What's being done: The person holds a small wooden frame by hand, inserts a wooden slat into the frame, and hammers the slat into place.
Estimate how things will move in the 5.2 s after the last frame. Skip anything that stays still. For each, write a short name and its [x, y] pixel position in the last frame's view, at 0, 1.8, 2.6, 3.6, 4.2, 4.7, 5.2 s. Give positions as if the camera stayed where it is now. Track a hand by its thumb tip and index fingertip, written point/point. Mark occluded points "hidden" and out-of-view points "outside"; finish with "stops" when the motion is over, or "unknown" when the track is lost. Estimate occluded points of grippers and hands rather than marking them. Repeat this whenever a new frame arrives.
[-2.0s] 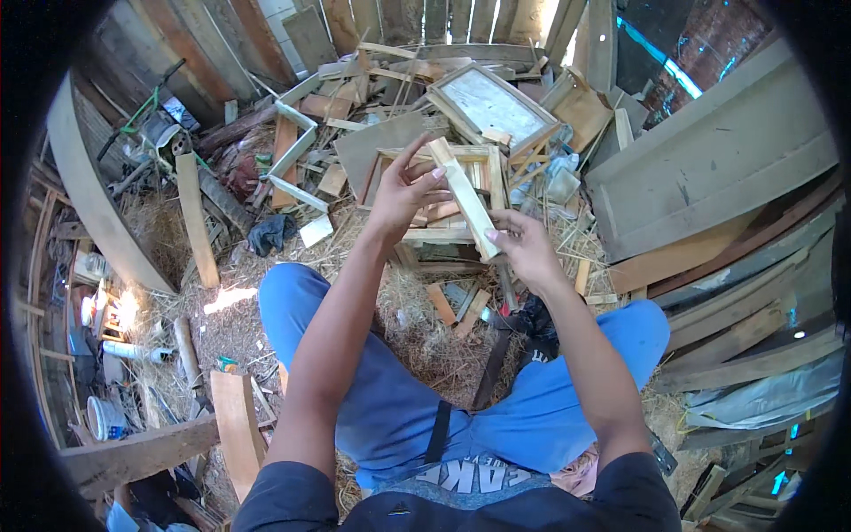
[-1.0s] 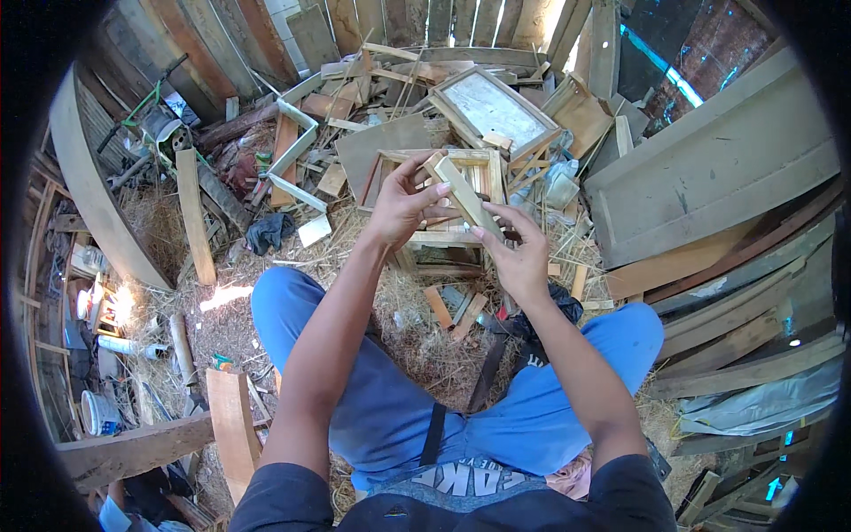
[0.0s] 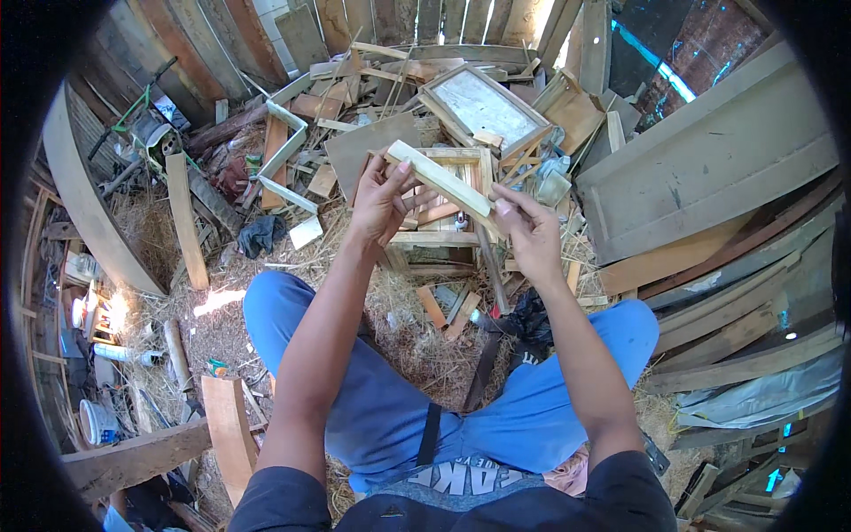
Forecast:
pale wooden slat: [440, 180] [448, 180] [462, 183] [469, 180] [471, 178] [462, 176] [471, 181]
left hand: [405, 160]/[405, 144] [410, 159]/[408, 140] [429, 169]/[429, 146] [423, 167]/[427, 151] [421, 165]/[424, 153] [408, 166]/[410, 157] [350, 167]/[359, 167]
right hand: [501, 200]/[493, 187] [495, 210]/[491, 193] [505, 203]/[507, 183] [513, 202]/[516, 180] [518, 198]/[522, 171] [499, 198]/[502, 176] [491, 202]/[498, 190]

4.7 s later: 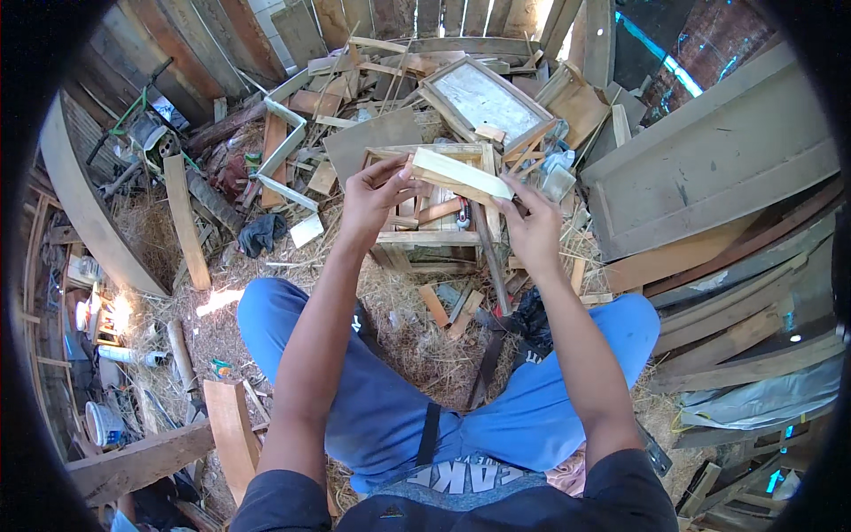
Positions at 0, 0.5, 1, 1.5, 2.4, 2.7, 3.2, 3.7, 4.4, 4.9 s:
pale wooden slat: [461, 176] [472, 179] [480, 174] [511, 163] [528, 210] [523, 208] [518, 204] [512, 207] [509, 204] [511, 196]
small reddish wooden frame: [392, 184] [392, 184] [386, 185] [382, 169] [473, 271] [475, 271] [466, 268] [457, 270] [457, 270] [457, 262]
left hand: [405, 166]/[408, 156] [347, 167]/[357, 166] [354, 196]/[347, 190] [323, 170]/[330, 166] [427, 202]/[435, 207] [431, 204]/[439, 209] [427, 204]/[433, 209] [421, 205]/[429, 210] [419, 205]/[426, 209] [416, 197]/[424, 201]
right hand: [500, 197]/[504, 175] [493, 200]/[500, 187] [497, 196]/[507, 181] [533, 169]/[537, 165] [531, 191]/[545, 177] [522, 197]/[537, 178] [523, 196]/[534, 172] [520, 200]/[529, 172] [514, 205]/[523, 175] [517, 202]/[522, 178]

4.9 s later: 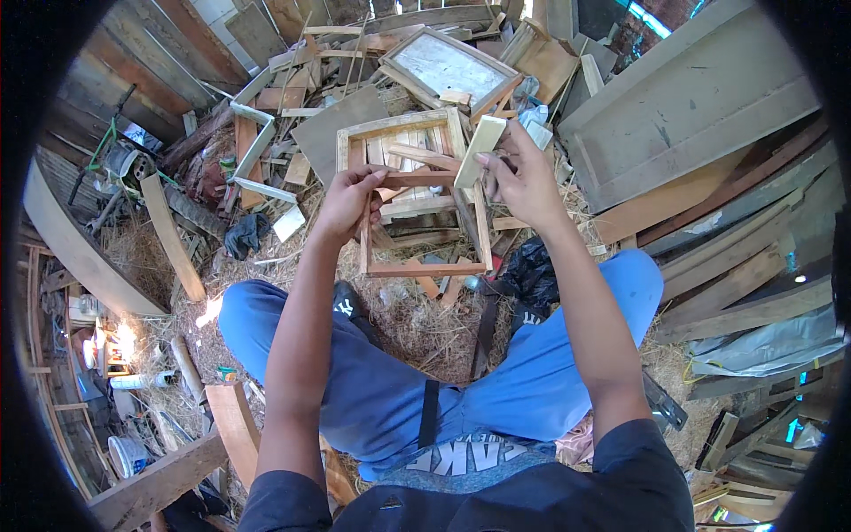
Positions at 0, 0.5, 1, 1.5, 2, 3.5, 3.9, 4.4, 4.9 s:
pale wooden slat: [479, 152] [465, 161] [454, 186] [446, 198] [449, 195] [460, 189] [459, 198] stops
small reddish wooden frame: [424, 223] [401, 167] [398, 173] [395, 184] [399, 179] [415, 263] [409, 278] [404, 285] [400, 286]
left hand: [384, 167]/[394, 171] [356, 153]/[362, 139] [357, 172]/[364, 146] [388, 184]/[389, 163] [404, 171]/[401, 143] [428, 224]/[426, 229] [431, 231]/[424, 244] [427, 237]/[421, 247] [424, 236]/[419, 247]
right hand: [486, 157]/[488, 132] [500, 139]/[474, 143] [455, 185]/[455, 152] [443, 197]/[438, 163] [450, 196]/[441, 158] [461, 186]/[467, 147] [456, 196]/[458, 141] [451, 207]/[455, 134] [444, 218]/[435, 191]

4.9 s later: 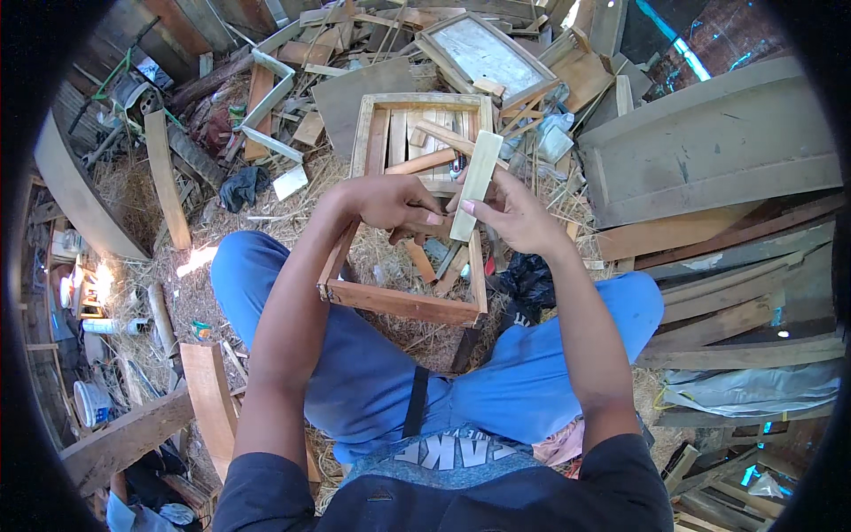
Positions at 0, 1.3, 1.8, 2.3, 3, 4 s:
pale wooden slat: [476, 186] [471, 184] [470, 184] [474, 181] [519, 148] [492, 179]
small reddish wooden frame: [406, 267] [401, 267] [400, 267] [400, 264] [415, 184] [410, 138]
left hand: [440, 220]/[430, 230] [438, 220]/[431, 229] [436, 220]/[429, 229] [436, 218]/[431, 227] [347, 82]/[384, 105] [360, 95]/[373, 81]
right hand: [464, 205]/[459, 176] [462, 212]/[468, 156] [462, 214]/[462, 159] [465, 212]/[468, 154] [497, 169]/[519, 131] [460, 189]/[466, 167]

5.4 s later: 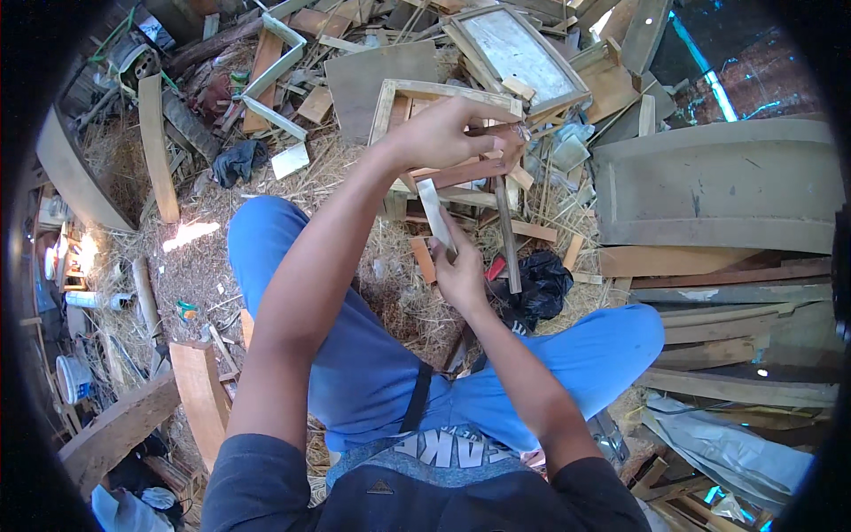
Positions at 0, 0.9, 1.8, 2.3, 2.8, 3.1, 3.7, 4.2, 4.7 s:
small reddish wooden frame: [463, 153] [471, 162] [470, 162] [463, 162] [461, 161] [461, 161] [463, 162] [460, 161] [443, 152]
left hand: [507, 143]/[516, 111] [512, 158]/[525, 127] [506, 160]/[518, 126] [381, 115]/[401, 89] [421, 194]/[414, 172] [421, 188]/[415, 175] [422, 189]/[418, 178] [418, 192]/[415, 179] [409, 186]/[408, 175]
right hand: [432, 236]/[446, 202] [426, 244]/[443, 207] [428, 243]/[442, 204] [427, 239]/[440, 202] [425, 238]/[439, 200] [424, 240]/[438, 202] [426, 238]/[441, 204] [428, 237]/[462, 197] [573, 224]/[582, 204]

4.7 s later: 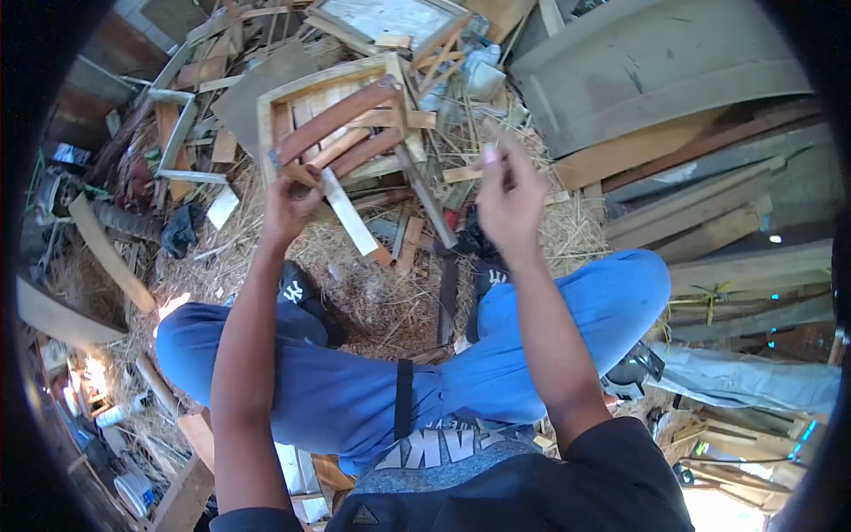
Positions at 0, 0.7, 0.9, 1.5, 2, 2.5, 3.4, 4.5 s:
pale wooden slat: [348, 213] [331, 218] [342, 213] [326, 219] [338, 216] [336, 217] [348, 209] [358, 210]
small reddish wooden frame: [339, 137] [316, 144] [333, 137] [316, 145] [326, 141] [324, 143] [339, 130] [373, 130]
black plastic bag: [479, 237] [490, 222] [505, 224] [485, 219] [498, 221] stops
left hand: [320, 183]/[316, 174] [306, 187]/[306, 180] [319, 179]/[318, 171] [302, 187]/[300, 179] [315, 182]/[312, 174] [311, 184]/[310, 177] [324, 177]/[317, 168] [332, 187]/[325, 176]
right hand: [484, 149]/[487, 125] [494, 225]/[497, 210] [490, 207]/[485, 192] [477, 210]/[470, 192] [502, 226]/[500, 223] [513, 221]/[508, 225] [533, 194]/[527, 195] [339, 163]/[338, 155]

